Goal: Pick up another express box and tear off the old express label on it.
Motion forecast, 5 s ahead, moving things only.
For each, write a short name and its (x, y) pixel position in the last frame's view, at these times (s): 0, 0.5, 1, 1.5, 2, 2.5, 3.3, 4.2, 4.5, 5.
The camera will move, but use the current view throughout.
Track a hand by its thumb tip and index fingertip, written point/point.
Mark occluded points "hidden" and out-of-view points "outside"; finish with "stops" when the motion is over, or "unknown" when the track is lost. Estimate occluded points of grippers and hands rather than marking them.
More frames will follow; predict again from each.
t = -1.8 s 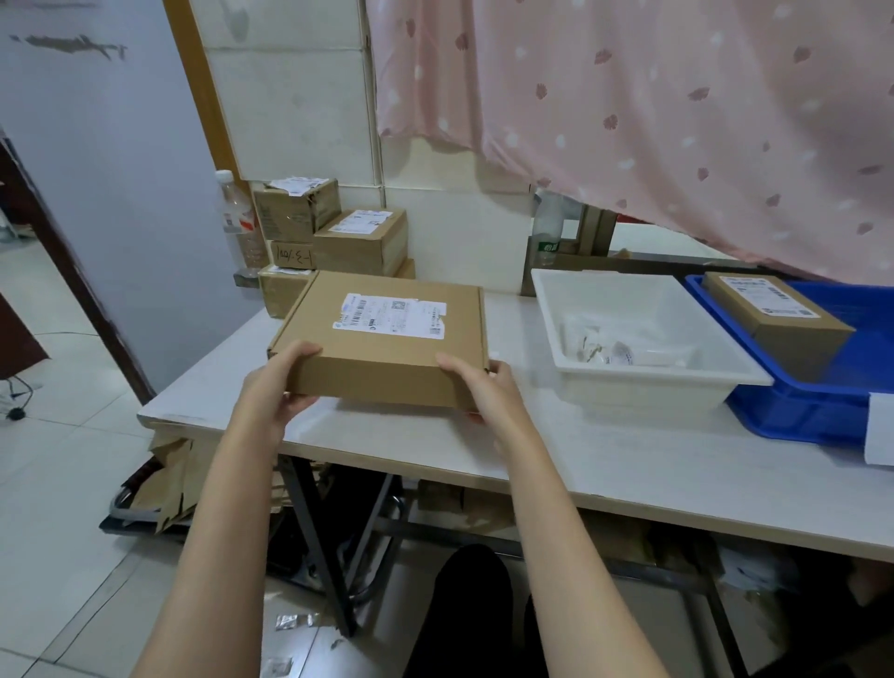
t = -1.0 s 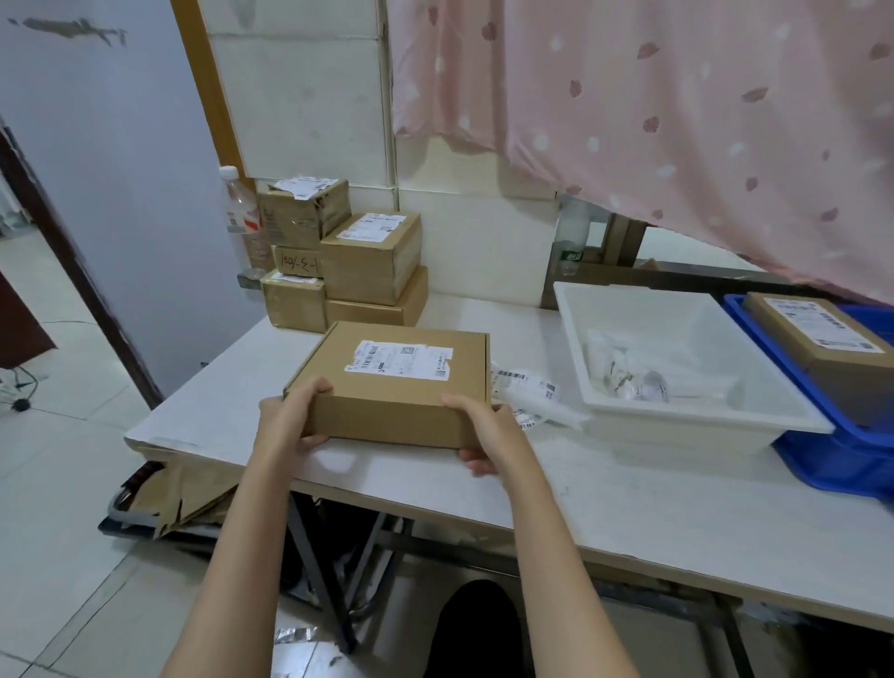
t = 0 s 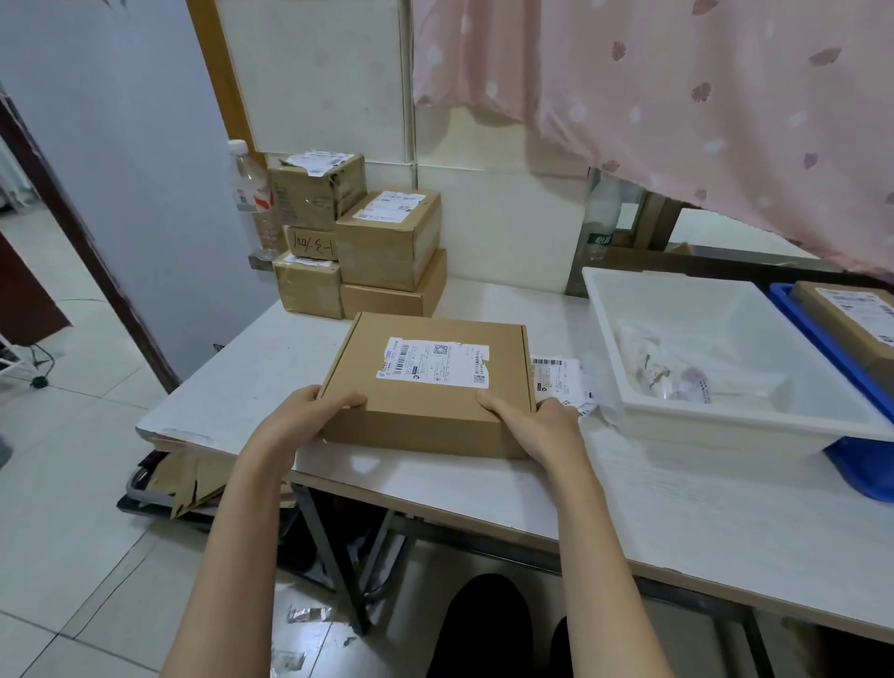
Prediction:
flat brown cardboard box: (430, 380) (431, 372) (443, 370) (422, 370) (400, 364) stops
white shipping label with torn edges: (434, 363) (437, 359) (447, 356) (428, 352) (402, 350) stops
white printed shipping label sheet: (559, 382) (559, 382) (559, 382) (559, 382) (525, 376) (531, 301) (499, 331) (520, 367) stops
left hand: (371, 398)/(360, 406) (372, 411)/(349, 400) (376, 412)/(360, 407) (367, 391)/(351, 395) (348, 296)/(329, 280) (487, 326)/(477, 305) (430, 323)/(427, 318) (321, 331)/(333, 320) (335, 329)/(337, 323) (336, 337)/(348, 307)
right hand: (481, 390)/(523, 409) (487, 399)/(518, 412) (488, 393)/(516, 402) (477, 382)/(498, 389) (541, 370)/(533, 336) (552, 289)/(548, 290) (531, 315)/(523, 307) (375, 322)/(362, 326) (375, 335)/(372, 337) (378, 337)/(376, 340)

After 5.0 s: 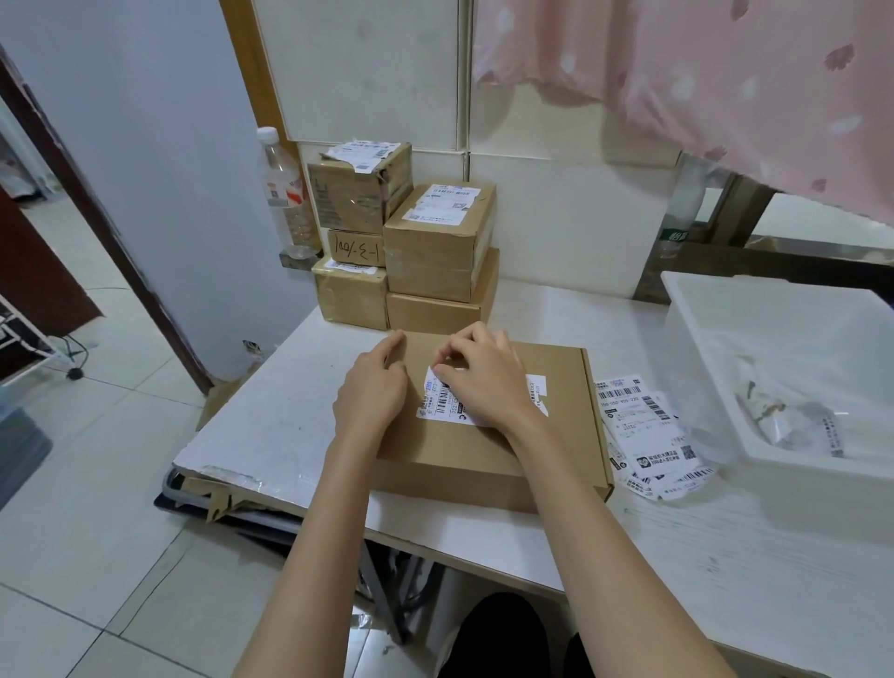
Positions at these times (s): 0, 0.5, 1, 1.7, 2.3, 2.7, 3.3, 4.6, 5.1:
right hand: (437, 360)/(434, 365) (443, 361)/(432, 365) (429, 356)/(430, 360) (442, 354)/(432, 362) (448, 369)/(422, 372) (458, 364)/(437, 371) (444, 378)/(433, 384) (423, 405)/(417, 404) (419, 412)/(424, 409)

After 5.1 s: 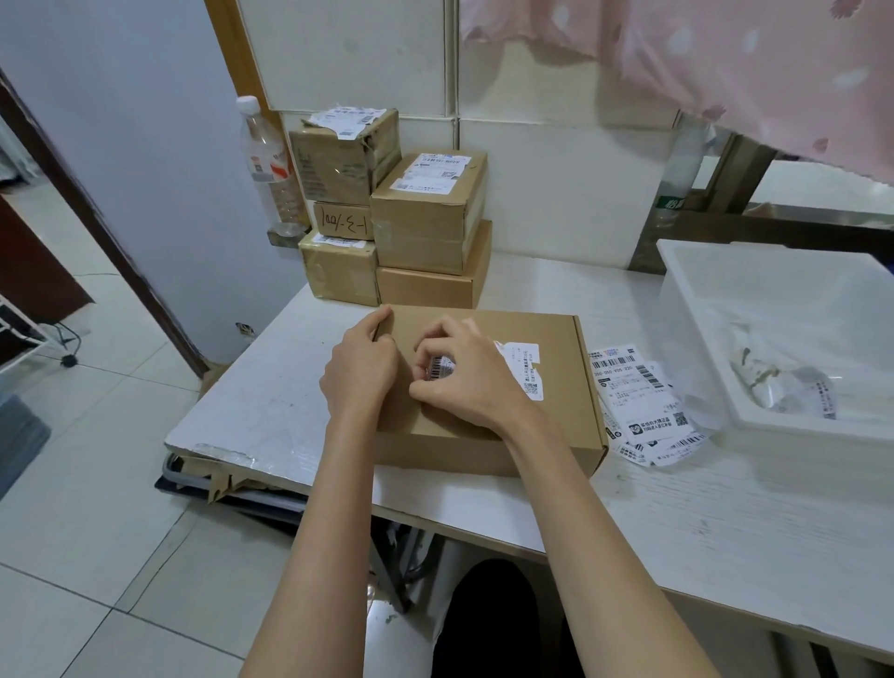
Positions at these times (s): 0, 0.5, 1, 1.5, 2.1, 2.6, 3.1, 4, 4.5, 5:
right hand: (410, 386)/(415, 383) (416, 380)/(427, 377) (412, 379)/(414, 380) (416, 383)/(411, 381) (423, 374)/(417, 375) (418, 381)/(414, 382) (412, 382)/(408, 377) (398, 388)/(423, 348) (403, 379)/(442, 376) (439, 348)/(452, 379)

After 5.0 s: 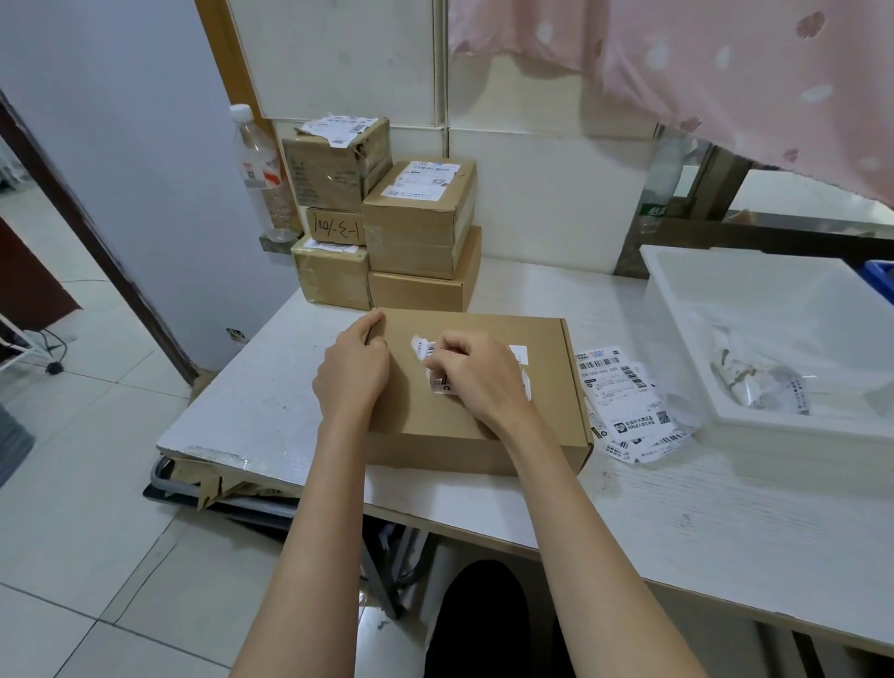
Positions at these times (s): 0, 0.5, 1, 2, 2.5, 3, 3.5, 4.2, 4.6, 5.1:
left hand: (365, 341)/(376, 304) (367, 341)/(375, 304) (366, 342)/(376, 305) (365, 342)/(376, 305) (364, 344)/(379, 306) (356, 344)/(377, 308) (387, 326)/(378, 306) stops
right hand: (429, 349)/(442, 379) (437, 362)/(440, 378) (406, 338)/(442, 368) (444, 335)/(458, 367) (450, 335)/(452, 362) (446, 333)/(464, 360) (452, 340)/(448, 340) (402, 392)/(445, 377) (436, 363)/(442, 373) (416, 370)/(454, 381)

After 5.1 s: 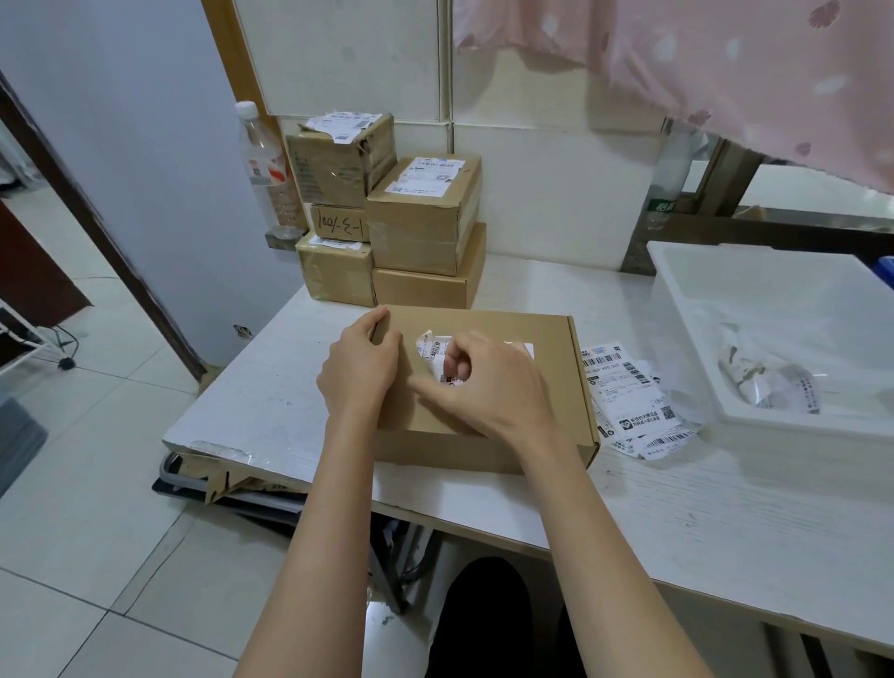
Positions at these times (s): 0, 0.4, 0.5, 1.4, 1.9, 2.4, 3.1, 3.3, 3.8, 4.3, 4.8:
white shipping label with torn edges: (471, 363) (471, 364) (468, 362) (464, 361) (464, 359) (472, 352) (473, 356) (476, 349) (475, 351) (491, 345) (494, 358)
right hand: (419, 367)/(457, 378) (451, 352)/(454, 366) (444, 342)/(456, 371) (452, 378)/(462, 379) (477, 357)/(470, 366) (462, 339)/(478, 352) (412, 359)/(455, 365) (463, 350)/(479, 359) (473, 329)/(477, 355) (481, 339)/(488, 345) (501, 315)/(465, 314)

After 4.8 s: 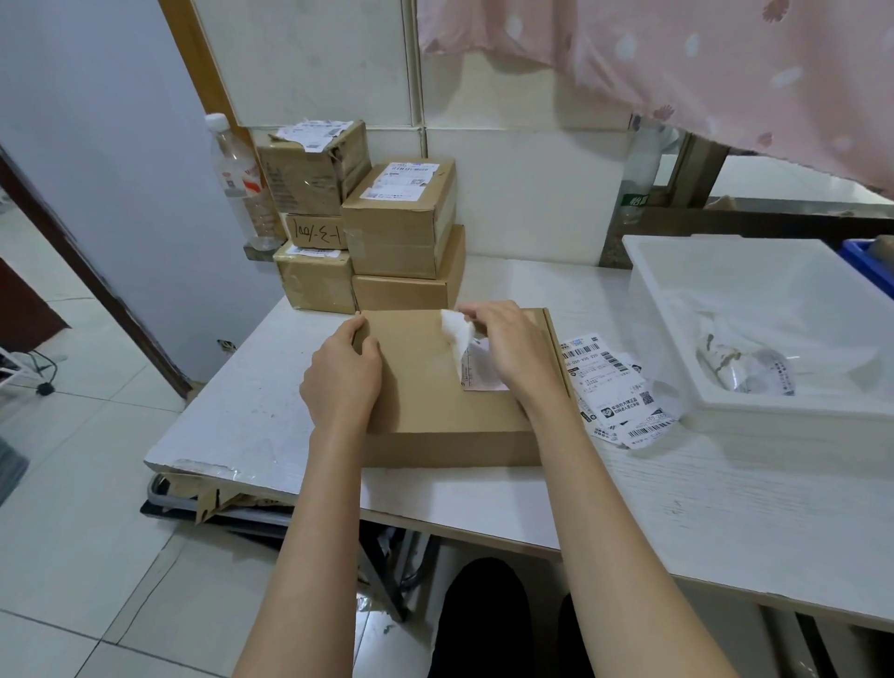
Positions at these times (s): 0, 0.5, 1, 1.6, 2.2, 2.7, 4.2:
right hand: (481, 315)/(445, 316) (475, 337)/(461, 335) (470, 345)/(463, 327) (474, 341)/(471, 337) (483, 347)/(480, 346) (501, 346)/(488, 336) (497, 335)/(491, 340)

